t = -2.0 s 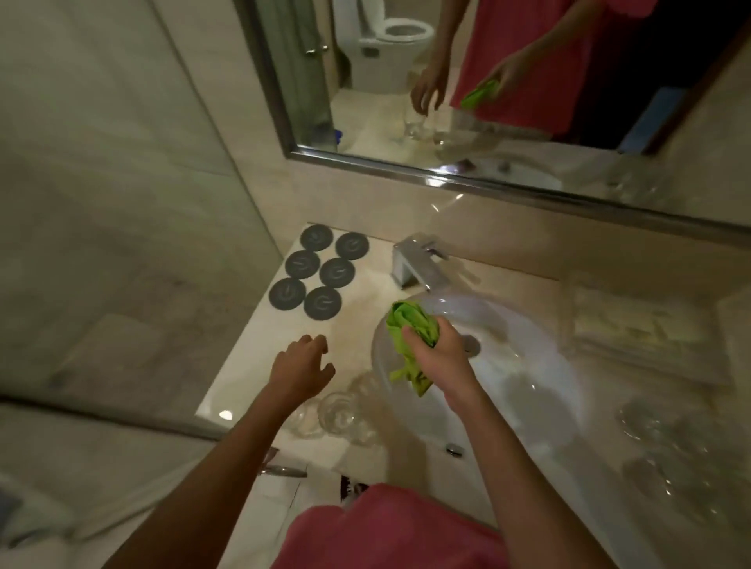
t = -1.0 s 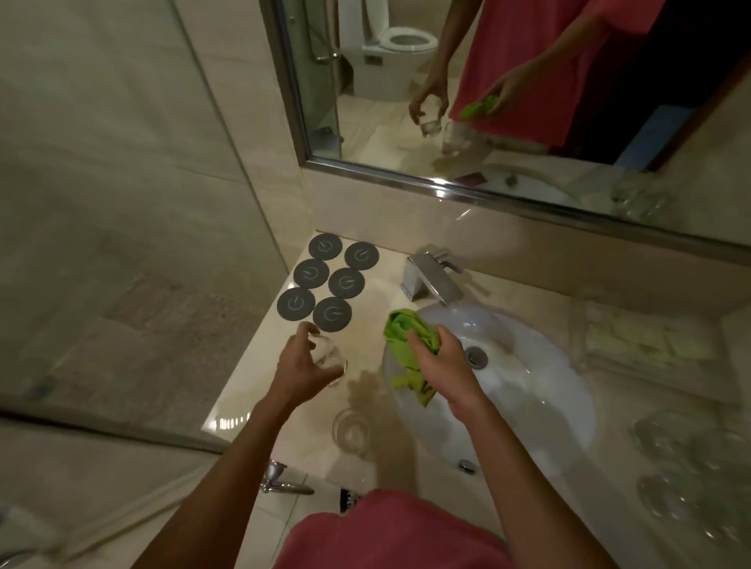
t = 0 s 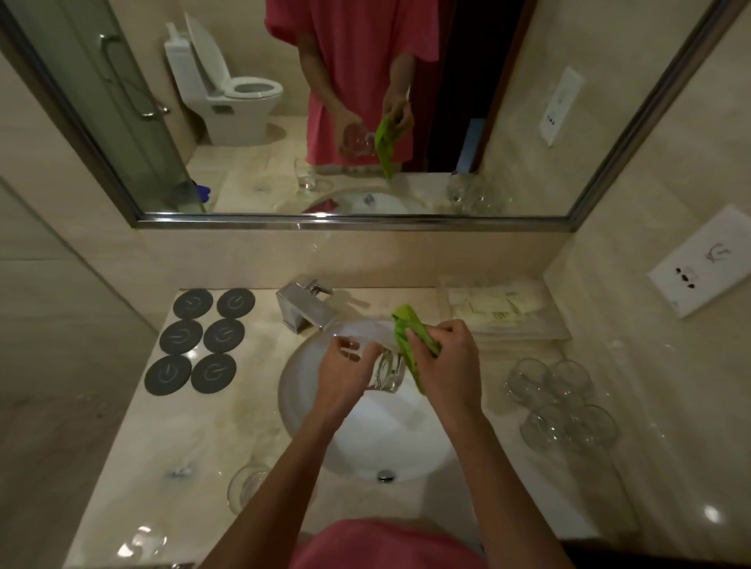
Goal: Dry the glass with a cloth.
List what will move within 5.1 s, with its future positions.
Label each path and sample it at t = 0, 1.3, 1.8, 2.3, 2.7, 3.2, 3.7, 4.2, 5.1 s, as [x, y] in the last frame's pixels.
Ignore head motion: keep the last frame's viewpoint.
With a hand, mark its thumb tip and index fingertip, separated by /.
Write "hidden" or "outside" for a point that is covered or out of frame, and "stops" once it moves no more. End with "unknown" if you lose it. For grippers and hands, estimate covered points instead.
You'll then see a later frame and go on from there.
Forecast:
green cloth: [412, 338] [397, 349] [376, 317] [403, 350] [411, 361] [387, 333] [407, 378] [366, 352] [400, 378]
clear drinking glass: [378, 367] [366, 328] [360, 338] [402, 333] [391, 337] [370, 351] [390, 357] [361, 377] [389, 364]
left hand: [380, 341]/[364, 346] [372, 302]/[367, 306] [342, 295]/[360, 304] [396, 313]/[375, 309] [383, 317]/[384, 315] [369, 315]/[382, 347] [397, 340]/[386, 330] [368, 343]/[381, 377] [384, 318]/[370, 348]
right hand: [409, 329]/[415, 339] [389, 289]/[376, 326] [355, 322]/[368, 294] [420, 299]/[381, 315] [394, 296]/[378, 318] [368, 346]/[382, 306] [389, 322]/[373, 345] [351, 365]/[360, 328] [401, 324]/[389, 334]

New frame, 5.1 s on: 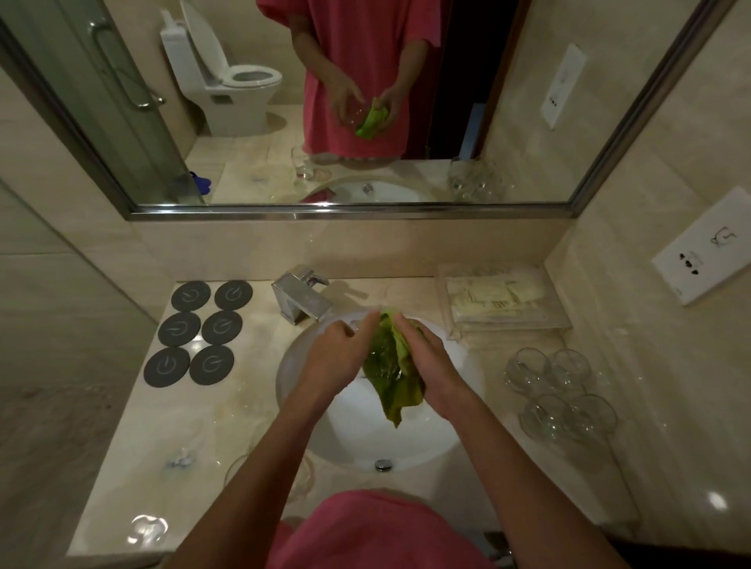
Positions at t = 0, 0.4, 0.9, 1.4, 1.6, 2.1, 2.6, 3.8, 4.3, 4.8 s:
green cloth: [393, 370] [384, 361] [398, 339] [408, 336] [406, 331] [400, 337] [383, 328] [383, 332] [409, 309] [411, 326]
clear drinking glass: [380, 355] [372, 333] [377, 339] [376, 345] [375, 340] [375, 328] [361, 316] [361, 325] [348, 315] [376, 322]
left hand: [376, 308]/[363, 340] [399, 327]/[367, 309] [384, 307]/[369, 315] [384, 322]/[389, 331] [381, 313]/[379, 322] [371, 296]/[375, 313] [339, 289]/[350, 309] [335, 297]/[349, 316] [330, 290]/[343, 312] [360, 294]/[366, 303]
right hand: [394, 315]/[382, 325] [411, 312]/[390, 319] [419, 301]/[401, 303] [428, 301]/[402, 309] [419, 302]/[408, 294] [381, 299]/[388, 293] [366, 296]/[374, 279] [361, 300]/[377, 299] [404, 284]/[419, 273] [384, 325]/[408, 292]

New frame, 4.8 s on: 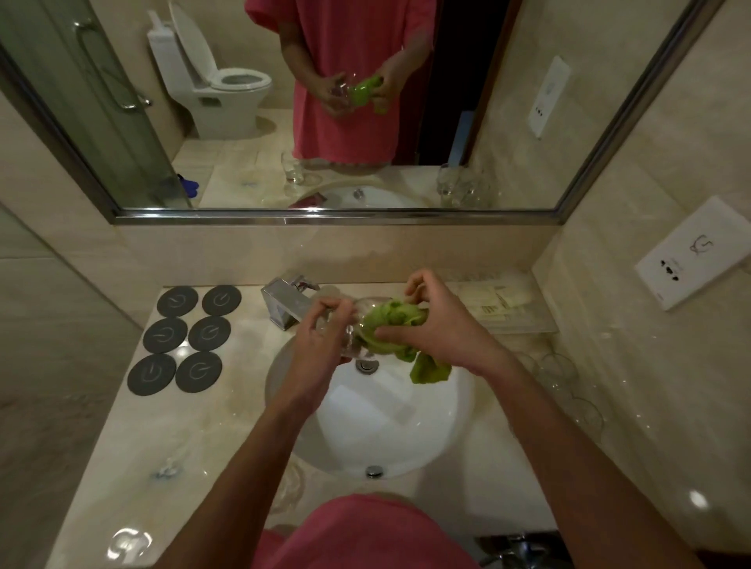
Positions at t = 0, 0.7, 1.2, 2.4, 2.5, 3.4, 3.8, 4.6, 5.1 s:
green cloth: [402, 332] [383, 327] [409, 351] [392, 343] [389, 348] [394, 337] [364, 328] [349, 337] [416, 346]
clear drinking glass: [367, 327] [371, 335] [372, 330] [369, 343] [371, 355] [345, 323] [343, 318] [342, 323] [356, 323]
left hand: [352, 300]/[358, 309] [371, 297]/[378, 323] [376, 302]/[367, 314] [377, 378]/[373, 294] [371, 394]/[373, 292] [346, 347]/[339, 295] [348, 345]/[334, 291] [346, 352]/[338, 294] [367, 353]/[351, 298]
right hand: [376, 331]/[400, 297] [378, 322]/[385, 286] [375, 324]/[379, 343] [370, 336]/[380, 341] [366, 350]/[370, 344] [373, 314]/[389, 303] [374, 356]/[365, 300] [346, 359]/[328, 324] [404, 326]/[402, 333]

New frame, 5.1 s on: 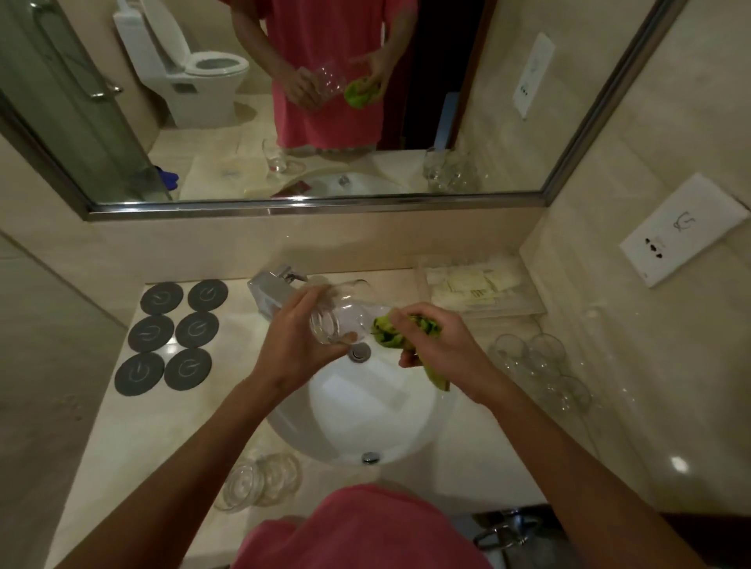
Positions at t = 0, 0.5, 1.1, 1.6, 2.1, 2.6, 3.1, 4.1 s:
green cloth: [405, 333] [495, 387] [658, 470] [652, 497] [640, 487] [466, 381] [279, 400] [341, 373]
clear drinking glass: [344, 313] [459, 371] [571, 436] [587, 445] [581, 442] stops
clear drinking glass: [239, 485] [239, 485] [239, 485] [239, 485] [239, 485] [239, 485] [239, 485] [295, 386]
left hand: [356, 343]/[337, 288] [469, 410]/[465, 347] [562, 463]/[596, 413] [571, 461]/[614, 431] [564, 456]/[609, 424] [403, 374]/[406, 356] [245, 434]/[227, 420] [273, 369]/[284, 382]
right hand: [391, 315]/[390, 321] [497, 380]/[487, 393] [670, 456]/[673, 459] [663, 482]/[651, 479] [646, 471]/[638, 469] [456, 400]/[464, 366] [271, 385]/[289, 384] [338, 347]/[349, 363]

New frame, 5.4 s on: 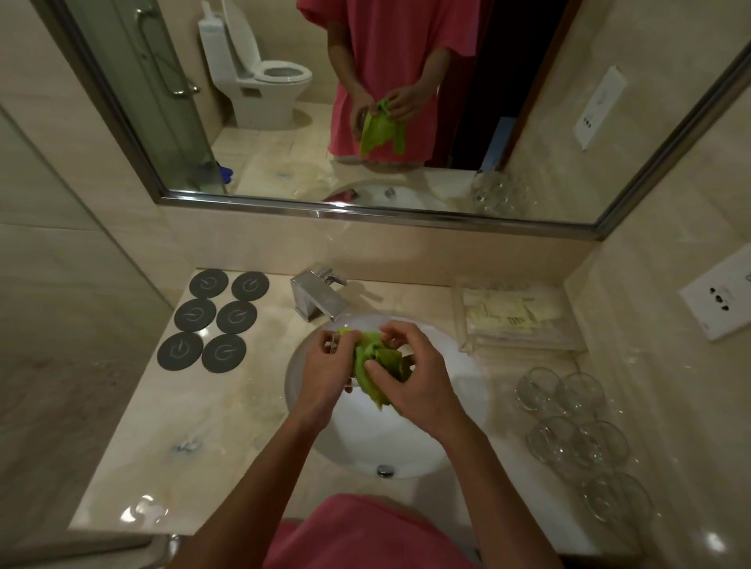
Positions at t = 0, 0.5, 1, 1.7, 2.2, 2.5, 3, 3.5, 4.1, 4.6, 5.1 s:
green cloth: [378, 365] [377, 366] [392, 381] [389, 359] [394, 360] [399, 355] [397, 354] [403, 373] [388, 354] [393, 347] [415, 345]
clear drinking glass: [353, 361] [352, 367] [370, 352] [363, 346] [368, 329] [368, 344] [364, 355] [381, 352] [357, 358] [361, 349] [383, 330]
left hand: [354, 330]/[355, 340] [350, 308]/[368, 325] [372, 315]/[370, 324] [358, 298]/[375, 321] [364, 306]/[376, 312] [358, 292]/[369, 352] [361, 307]/[373, 354] [370, 316]/[375, 333] [357, 325]/[357, 362] [354, 303]/[363, 332] [412, 325]/[379, 290]
right hand: [368, 364]/[379, 333] [358, 366]/[376, 328] [398, 323]/[372, 335] [385, 329]/[387, 319] [389, 308]/[378, 319] [386, 319]/[392, 322] [379, 327]/[392, 326] [399, 315]/[383, 336] [379, 359]/[406, 308] [377, 331]/[410, 320] [417, 301]/[393, 314]

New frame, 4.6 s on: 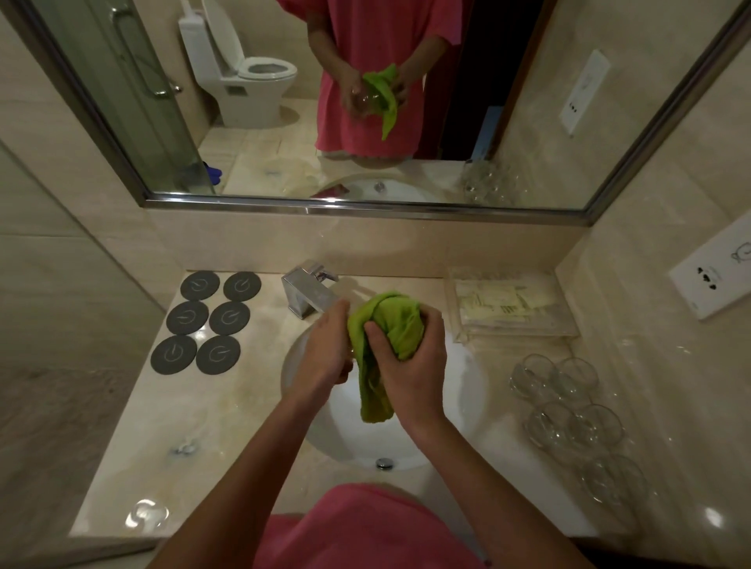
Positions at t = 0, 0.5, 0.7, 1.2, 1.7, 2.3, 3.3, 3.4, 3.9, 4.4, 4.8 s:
green cloth: [384, 340] [407, 338] [409, 343] [404, 339] [402, 340] [395, 322] [382, 330] [381, 331] [400, 352] [433, 319] [407, 335]
clear drinking glass: [352, 344] [372, 324] [373, 326] [368, 329] [364, 342] [368, 338] [350, 342] [350, 345] [370, 335] [371, 333] [378, 336]
left hand: [344, 298]/[354, 327] [402, 317]/[369, 284] [400, 331]/[387, 316] [376, 296]/[377, 312] [368, 315]/[379, 327] [358, 299]/[364, 323] [344, 307]/[359, 332] [346, 309]/[356, 333] [385, 323]/[376, 324] [388, 368]/[374, 327] [390, 366]/[376, 306]
right hand: [367, 325]/[400, 313] [407, 293]/[384, 308] [415, 305]/[394, 320] [406, 304]/[395, 308] [400, 305]/[394, 309] [393, 290]/[417, 262] [369, 333]/[392, 293] [364, 338]/[394, 293] [410, 296]/[387, 316] [433, 290]/[436, 283] [392, 336]/[412, 296]

